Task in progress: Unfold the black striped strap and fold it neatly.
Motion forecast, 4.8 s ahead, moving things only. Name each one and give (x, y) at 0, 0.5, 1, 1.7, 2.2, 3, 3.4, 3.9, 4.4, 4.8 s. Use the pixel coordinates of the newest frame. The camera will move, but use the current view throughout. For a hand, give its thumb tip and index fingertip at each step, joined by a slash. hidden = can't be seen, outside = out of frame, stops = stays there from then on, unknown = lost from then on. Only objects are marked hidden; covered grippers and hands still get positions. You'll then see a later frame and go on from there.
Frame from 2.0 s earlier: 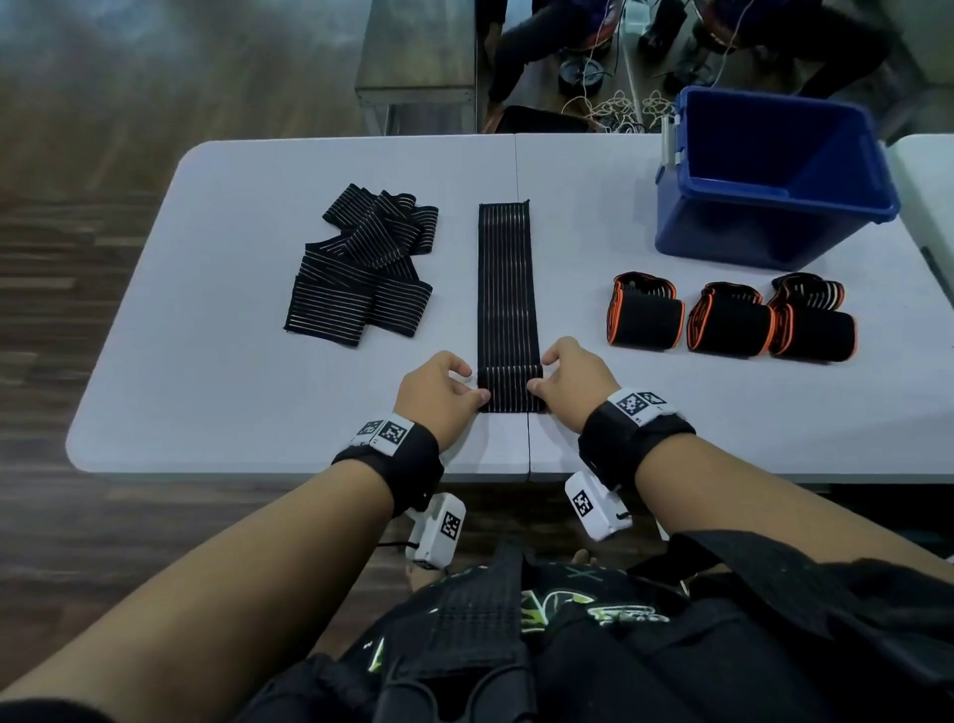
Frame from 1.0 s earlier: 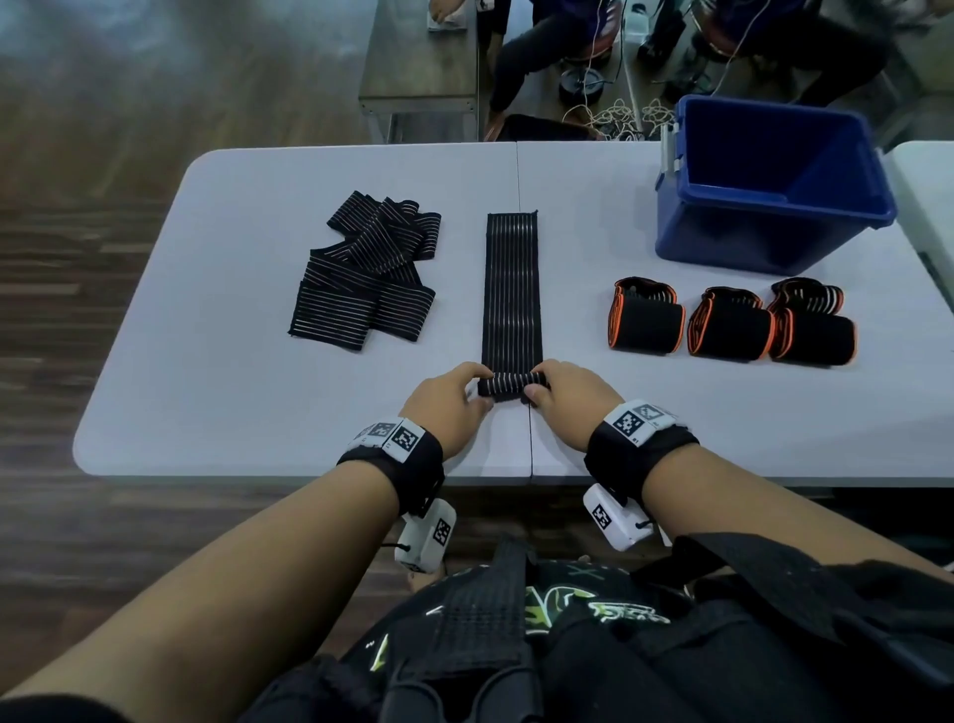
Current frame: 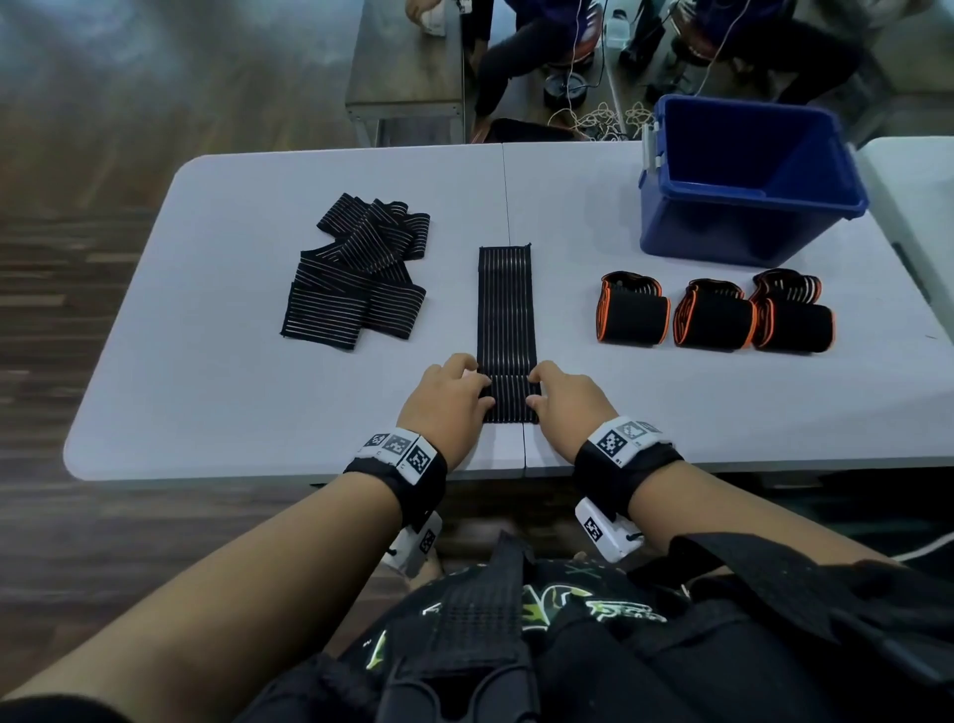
black striped strap: (507, 337) (507, 334) (511, 355) (508, 365) (505, 352) (517, 365) (520, 364) (526, 356) (523, 366) (553, 376)
left hand: (492, 398)/(484, 384) (491, 403)/(475, 354) (490, 393)/(473, 383) (476, 394)/(486, 377) (483, 383)/(481, 407) (496, 413)/(485, 360) (502, 398)/(494, 360) (498, 367)/(495, 376) (494, 354)/(481, 369) (526, 360)/(520, 351)
right hand: (531, 391)/(537, 378) (533, 398)/(533, 376) (535, 391)/(554, 421) (531, 410)/(540, 375) (535, 382)/(536, 387) (536, 376)/(555, 403) (533, 409)/(537, 361) (548, 368)/(549, 380) (546, 355)/(566, 388) (560, 370)/(582, 366)

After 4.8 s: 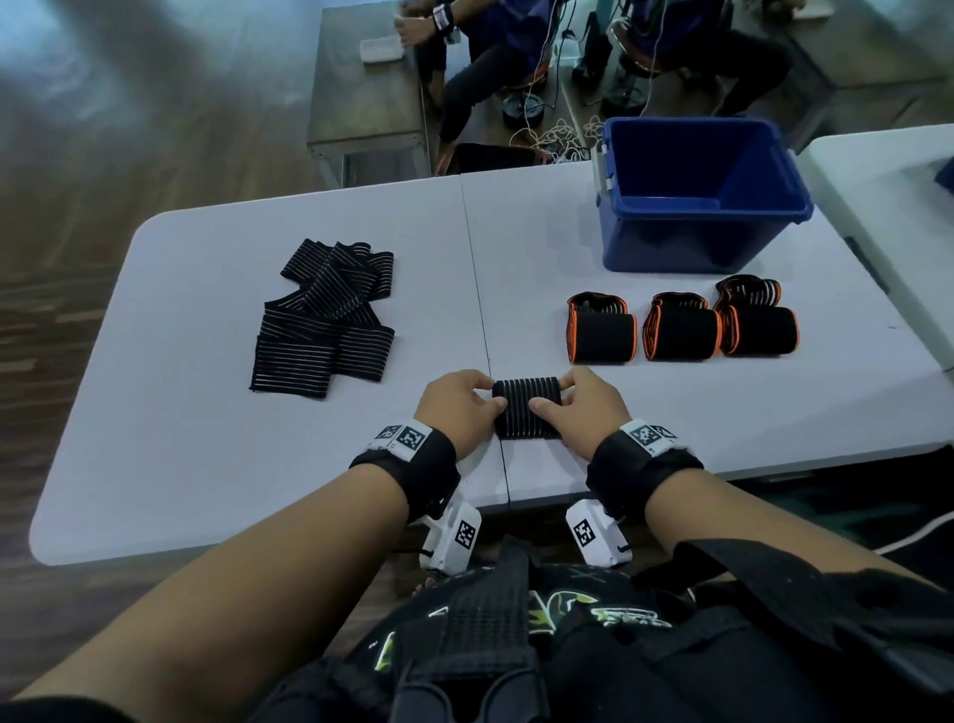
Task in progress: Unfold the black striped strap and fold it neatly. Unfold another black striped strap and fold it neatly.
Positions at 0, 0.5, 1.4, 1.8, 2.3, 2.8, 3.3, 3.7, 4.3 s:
black striped strap: (526, 407) (704, 417) (783, 388) stops
black striped strap: (303, 331) (303, 331) (303, 331) (303, 331) (303, 331) (306, 341) (308, 336) (241, 236) (252, 110)
left hand: (498, 393)/(492, 383) (593, 355)/(594, 319) (564, 341)/(551, 324) (405, 379)/(391, 367) (294, 369)/(276, 355) (291, 374)/(274, 366) (260, 375)/(268, 359) (188, 207)/(180, 187) outside
right hand: (533, 399)/(555, 393) (723, 412)/(737, 401) (812, 342)/(820, 331) (618, 309)/(620, 308) (461, 354)/(469, 352) (382, 336)/(388, 333) (357, 318)/(349, 315) (320, 203)/(305, 170) (354, 71)/(281, 4)

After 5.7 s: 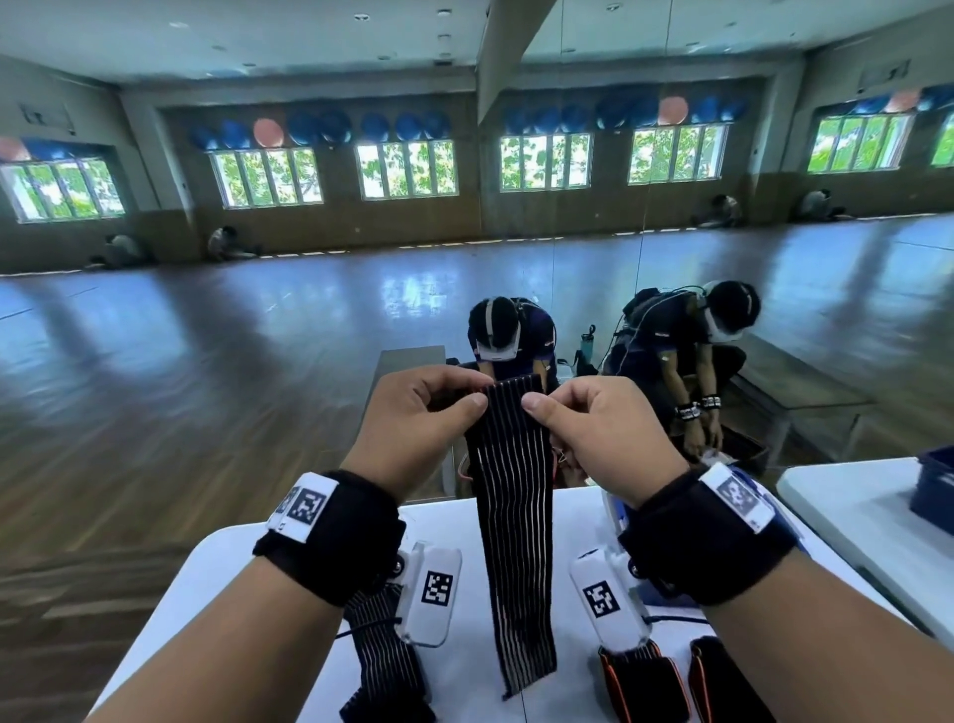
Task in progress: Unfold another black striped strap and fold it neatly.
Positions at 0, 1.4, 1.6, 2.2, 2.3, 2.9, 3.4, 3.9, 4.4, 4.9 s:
black striped strap: (514, 522) (498, 581) (498, 512) (514, 645) (520, 667) outside outside (530, 700) (525, 687) (528, 709)
left hand: (478, 398)/(489, 387) (470, 457)/(464, 433) (470, 409)/(469, 387) outside outside outside (484, 584)/(482, 592) (491, 576)/(495, 573) outside outside
right hand: (529, 393)/(548, 427) (515, 469)/(529, 449) (522, 412)/(537, 377) outside outside outside (551, 597)/(550, 588) (544, 582)/(541, 565) outside outside

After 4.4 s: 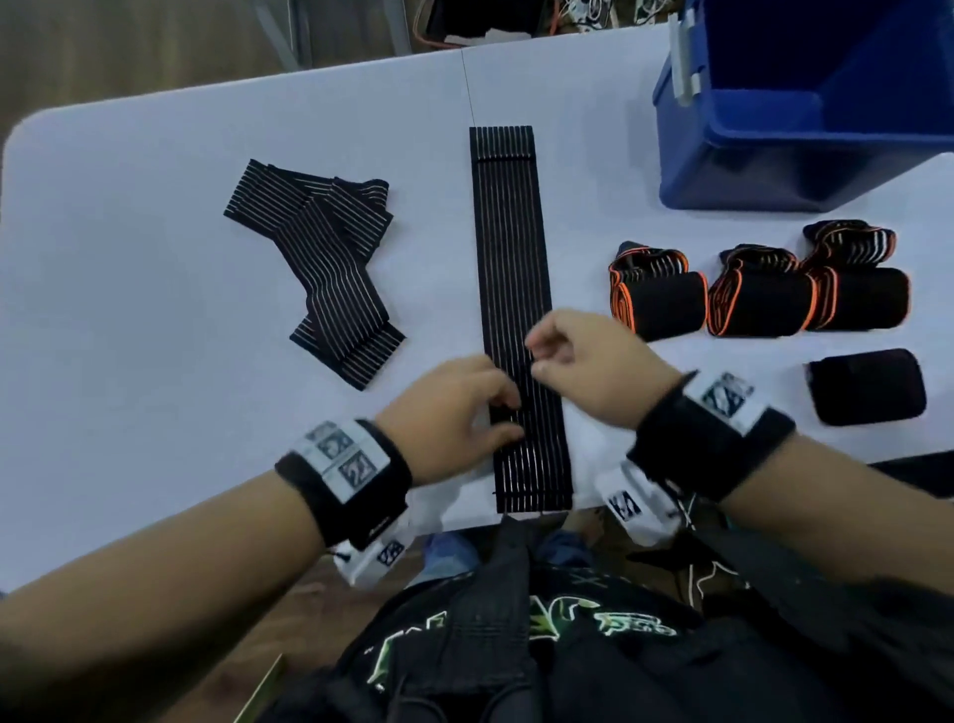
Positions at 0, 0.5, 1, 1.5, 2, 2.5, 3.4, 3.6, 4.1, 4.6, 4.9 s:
black striped strap: (517, 310) (520, 329) (523, 341) (525, 349) (529, 355) (530, 358) (530, 335) (530, 337) (530, 335) stops
left hand: (518, 429)/(511, 406) (520, 530)/(517, 475) (529, 520)/(519, 482) (524, 499)/(521, 489) (528, 543)/(515, 514) (523, 541)/(526, 520) (507, 453)/(498, 428) (506, 456)/(502, 434) (526, 503)/(511, 450) (515, 451)/(513, 413) (506, 425)/(492, 411)
right hand: (537, 365)/(530, 347) (556, 521)/(549, 457) (558, 524)/(555, 469) (567, 495)/(565, 484) (569, 516)/(576, 511) (567, 561)/(563, 496) (569, 460)/(583, 434) (564, 456)/(570, 427) (554, 487)/(564, 437) (580, 436)/(566, 402) (574, 423)/(583, 398)

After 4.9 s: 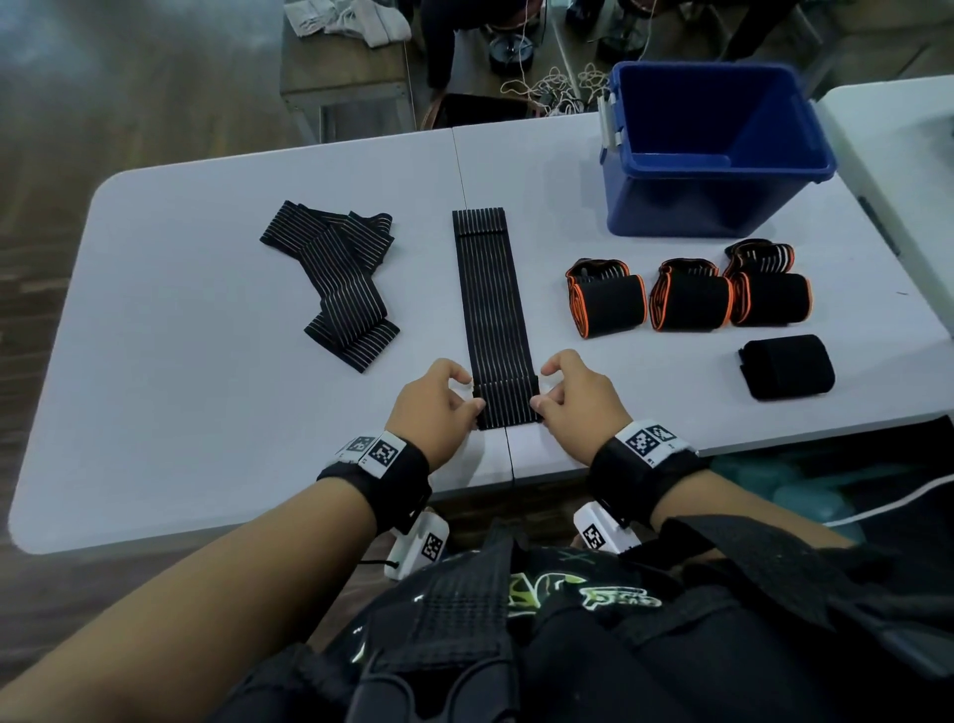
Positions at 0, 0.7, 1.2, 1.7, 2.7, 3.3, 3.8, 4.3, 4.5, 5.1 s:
black striped strap: (493, 321) (489, 324) (494, 324) (496, 325) (506, 323) (504, 327) (502, 329) (510, 333) (511, 340) (512, 342)
left hand: (479, 395)/(467, 383) (477, 427)/(479, 390) (476, 381)/(464, 413) (482, 387)/(471, 373) (482, 362)/(473, 392) (490, 370)/(478, 346) (481, 385)/(480, 350) (483, 362)/(478, 388) (482, 363)/(461, 397) (490, 362)/(488, 336)
right hand: (537, 394)/(544, 374) (533, 418)/(529, 375) (532, 383)/(551, 414) (527, 385)/(543, 373) (532, 365)/(546, 393) (530, 369)/(546, 341) (530, 389)/(529, 345) (524, 360)/(545, 387) (521, 358)/(542, 385) (524, 360)/(543, 330)

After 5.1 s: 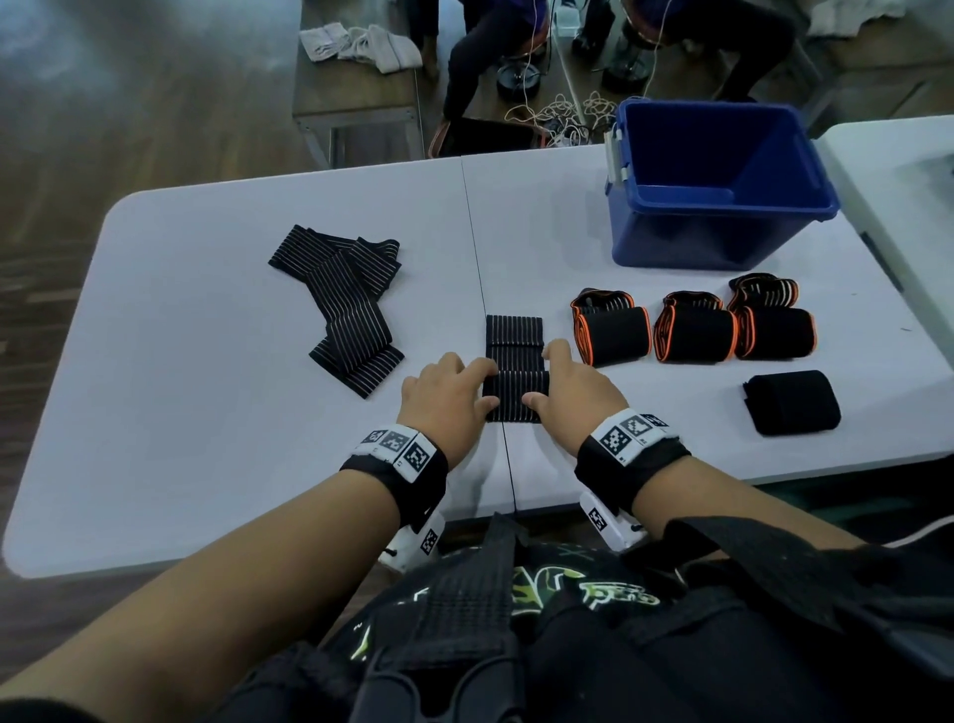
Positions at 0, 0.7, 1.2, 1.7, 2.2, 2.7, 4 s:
black striped strap: (516, 371) (517, 360) (514, 365) (512, 376) (578, 407) (706, 428) (723, 406)
left hand: (494, 391)/(492, 364) (493, 379)/(488, 372) (489, 357)/(476, 394) (492, 372)/(479, 347) (544, 395)/(539, 387) (650, 364)/(640, 327) (604, 345)/(613, 307)
right hand: (527, 390)/(548, 360) (540, 384)/(533, 379) (537, 358)/(553, 400) (533, 372)/(546, 364) (585, 414)/(602, 392) (686, 447)/(725, 426) (686, 420)/(727, 403)

